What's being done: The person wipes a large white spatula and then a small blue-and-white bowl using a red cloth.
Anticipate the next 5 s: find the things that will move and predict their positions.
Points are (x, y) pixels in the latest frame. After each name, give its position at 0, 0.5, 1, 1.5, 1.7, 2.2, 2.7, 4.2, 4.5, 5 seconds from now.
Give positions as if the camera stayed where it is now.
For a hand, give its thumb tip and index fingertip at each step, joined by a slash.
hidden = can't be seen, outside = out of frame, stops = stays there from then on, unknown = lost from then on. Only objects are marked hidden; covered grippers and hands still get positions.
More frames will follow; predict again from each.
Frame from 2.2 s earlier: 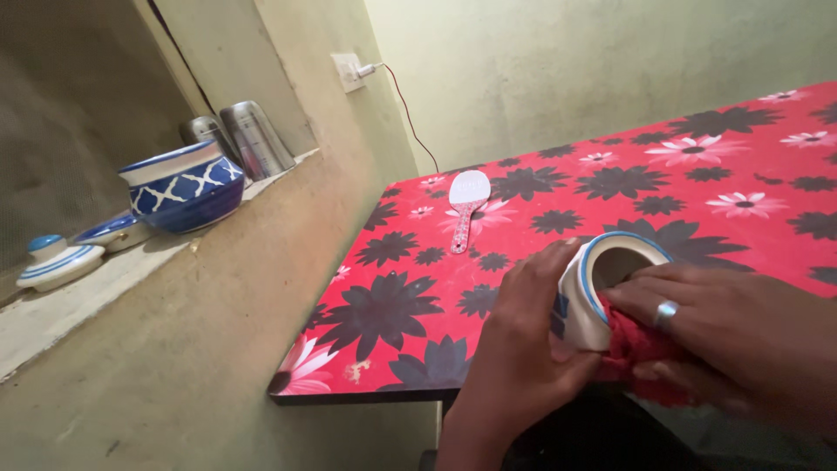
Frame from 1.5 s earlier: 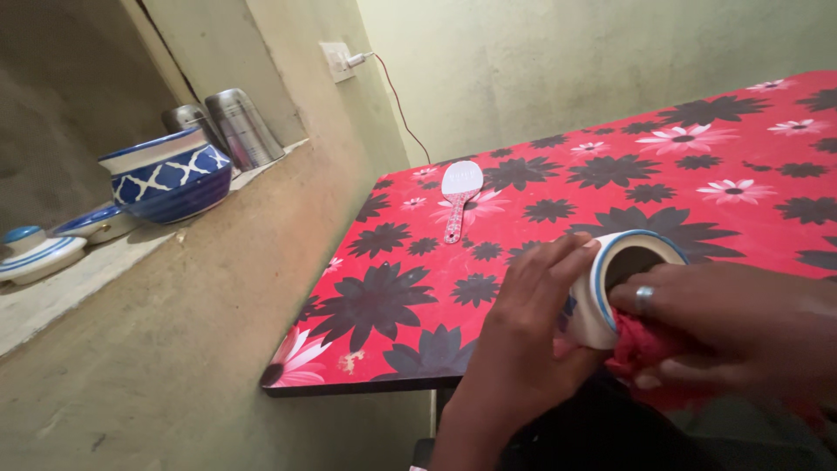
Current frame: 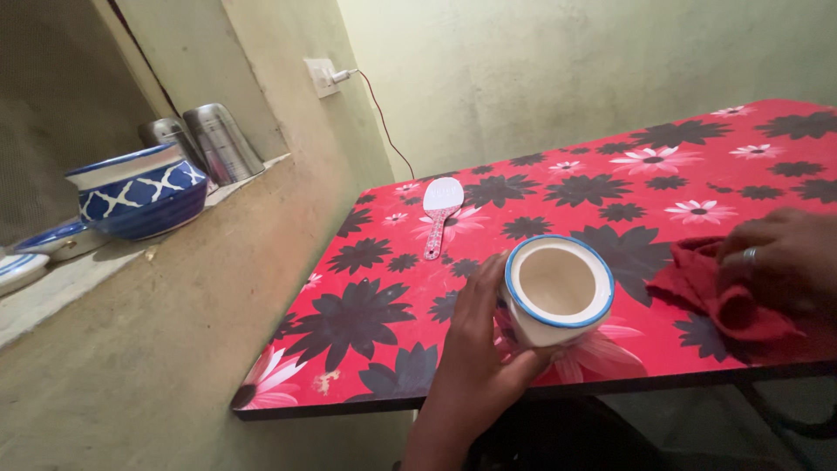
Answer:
white and blue ceramic jar: (555, 296) (550, 293) (547, 293) (539, 294) (539, 290) (541, 288) (536, 289) (523, 262) (522, 267) (539, 285)
red cloth: (713, 290) (791, 212) (711, 271) (667, 282) (702, 241) (762, 209) (723, 177) (577, 355) (571, 360) (586, 379)
left hand: (561, 349)/(505, 253) (556, 345)/(501, 253) (542, 343)/(489, 257) (547, 346)/(487, 260) (538, 342)/(485, 260) (549, 345)/(490, 259) (541, 343)/(488, 260) (522, 348)/(500, 271) (533, 344)/(503, 262) (526, 355)/(517, 264)
right hand: (755, 302)/(712, 274) (715, 287)/(688, 241) (704, 235)/(704, 193) (715, 279)/(698, 264) (714, 180)/(711, 180) (656, 200)/(653, 197) (600, 304)/(600, 294) (607, 374)/(567, 308) (589, 380)/(584, 336) (625, 358)/(617, 342)

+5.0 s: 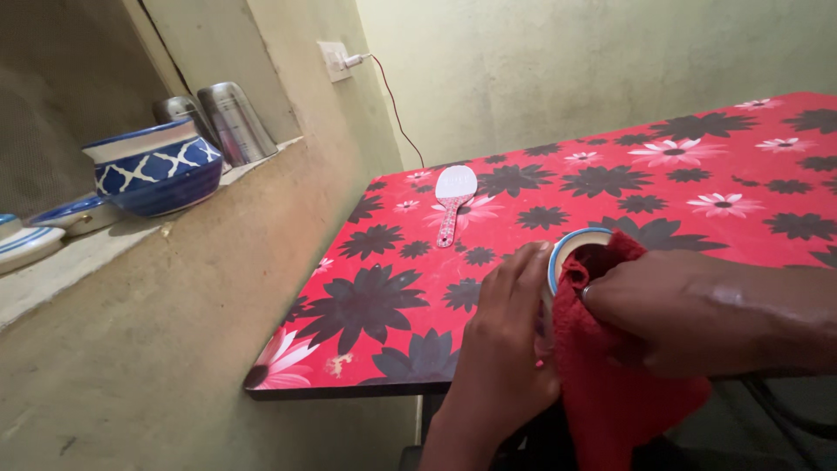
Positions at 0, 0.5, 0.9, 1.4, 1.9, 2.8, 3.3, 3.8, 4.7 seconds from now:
white and blue ceramic jar: (565, 268) (576, 284) (594, 295) (595, 304) (594, 296) (599, 300) (595, 312) (587, 306) (612, 293)
red cloth: (608, 366) (615, 367) (627, 367) (652, 378) (632, 385) (660, 383) (657, 386) (678, 380) (660, 376)
left hand: (549, 341)/(544, 246) (561, 344)/(565, 252) (573, 350)/(587, 258) (597, 356)/(601, 271) (584, 352)/(593, 260) (621, 385)/(595, 258) (629, 401)/(594, 268) (625, 390)/(592, 261) (601, 360)/(609, 254)
right hand: (649, 346)/(640, 330) (649, 358)/(644, 346) (655, 382)/(634, 338) (695, 354)/(663, 331) (660, 385)/(634, 331) (652, 386)/(624, 348) (662, 413)/(648, 385) (701, 383)/(627, 345) (678, 376)/(633, 352)

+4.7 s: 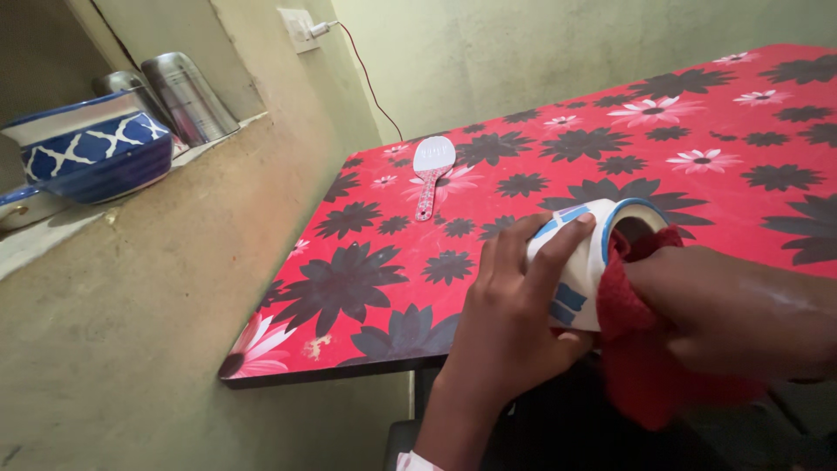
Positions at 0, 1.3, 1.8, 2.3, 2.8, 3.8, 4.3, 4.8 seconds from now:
white and blue ceramic jar: (588, 259) (598, 247) (588, 243) (591, 262) (583, 268) (595, 237) (591, 252) (587, 253)
red cloth: (638, 340) (634, 325) (614, 340) (633, 331) (649, 346) (612, 353) (624, 340) (629, 332)
left hand: (580, 327)/(584, 218) (574, 316)/(584, 228) (567, 290)/(585, 232) (590, 334)/(584, 243) (593, 335)/(579, 243) (560, 305)/(578, 220) (579, 313)/(564, 226) (597, 330)/(563, 225)
right hand: (655, 339)/(612, 318) (667, 335)/(604, 316) (626, 342)/(601, 315) (707, 360)/(681, 362) (697, 351)/(664, 312) (604, 333)/(609, 325) (656, 356)/(638, 339) (684, 347)/(666, 328)

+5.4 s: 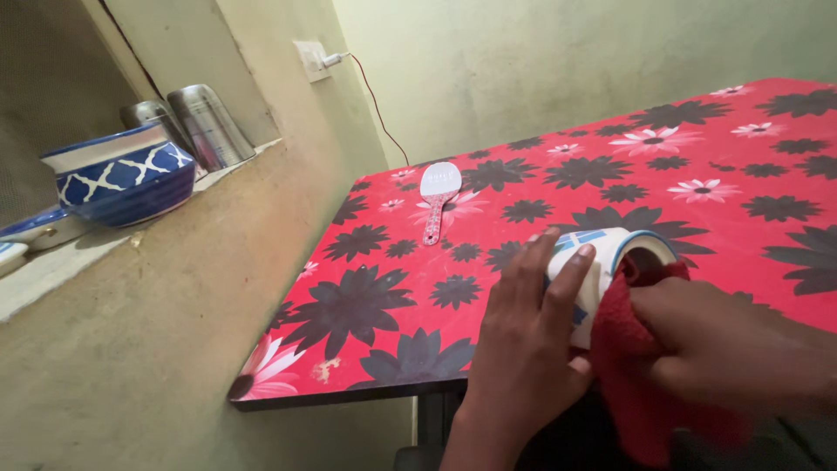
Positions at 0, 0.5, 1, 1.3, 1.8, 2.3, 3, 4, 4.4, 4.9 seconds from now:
white and blue ceramic jar: (602, 268) (598, 283) (600, 288) (604, 281) (605, 246) (597, 265) (596, 278) (595, 272) (582, 293) (576, 292)
red cloth: (630, 353) (630, 354) (648, 365) (643, 362) (620, 358) (615, 353) (631, 356) (617, 346) (625, 355) (613, 348)
left hand: (590, 348)/(587, 253) (602, 343)/(582, 249) (591, 341)/(594, 253) (581, 342)/(598, 253) (568, 318)/(591, 253) (564, 312)/(569, 247) (598, 339)/(584, 257) (585, 338)/(593, 253) (613, 358)/(586, 255) (609, 361)/(584, 251)
right hand: (663, 365)/(635, 359) (702, 373)/(669, 373) (705, 393)/(670, 352) (676, 379)/(641, 346) (635, 351)/(602, 336) (642, 370)/(608, 350) (692, 370)/(660, 331) (652, 375)/(605, 363) (655, 359)/(606, 331) (662, 376)/(610, 344)

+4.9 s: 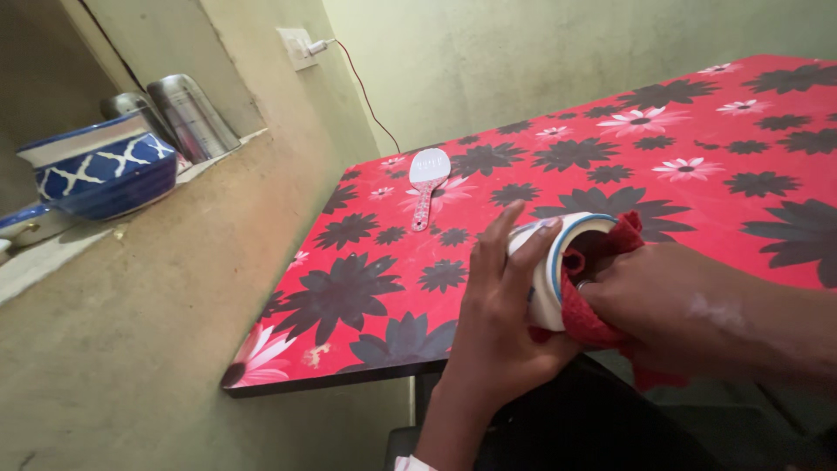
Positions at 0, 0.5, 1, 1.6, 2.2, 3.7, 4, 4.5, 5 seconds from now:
white and blue ceramic jar: (552, 266) (556, 237) (568, 218) (560, 237) (559, 239) (562, 239) (565, 246) (575, 229) (561, 234)
left hand: (585, 331)/(558, 225) (556, 311)/(538, 218) (549, 307)/(538, 209) (544, 295)/(537, 212) (557, 298)/(537, 211) (536, 300)/(540, 216) (572, 307)/(547, 221) (569, 313)/(559, 217) (567, 290)/(542, 222)
right hand: (638, 344)/(589, 316) (606, 331)/(587, 316) (563, 308)/(578, 291) (595, 340)/(596, 323) (625, 336)/(613, 313) (609, 339)/(602, 317) (646, 373)/(644, 330) (615, 325)/(589, 306) (621, 339)/(582, 329)

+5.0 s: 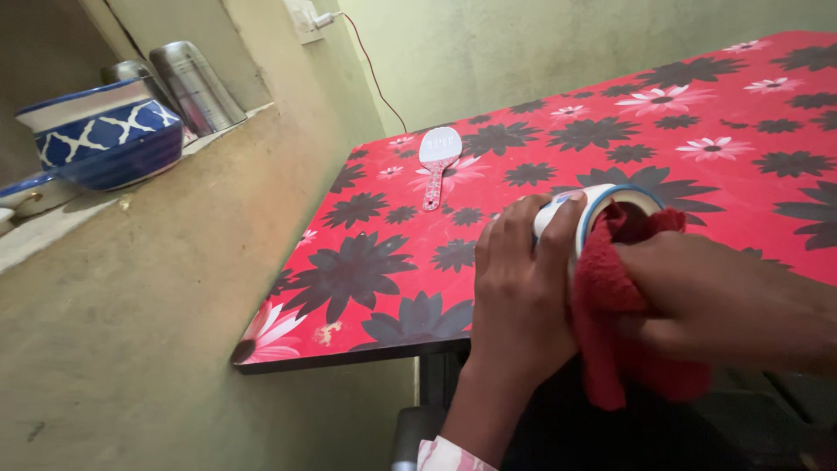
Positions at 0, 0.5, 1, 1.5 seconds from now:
white and blue ceramic jar: (590, 216) (570, 229) (564, 251) (532, 263)
red cloth: (604, 298) (631, 280) (690, 211) (572, 218)
left hand: (593, 276)/(572, 202) (615, 280)/(548, 194) (581, 250)/(492, 194) (525, 222)/(500, 213)
right hand: (645, 328)/(603, 318) (630, 293)/(614, 274) (701, 245)/(688, 189) (569, 304)/(573, 225)

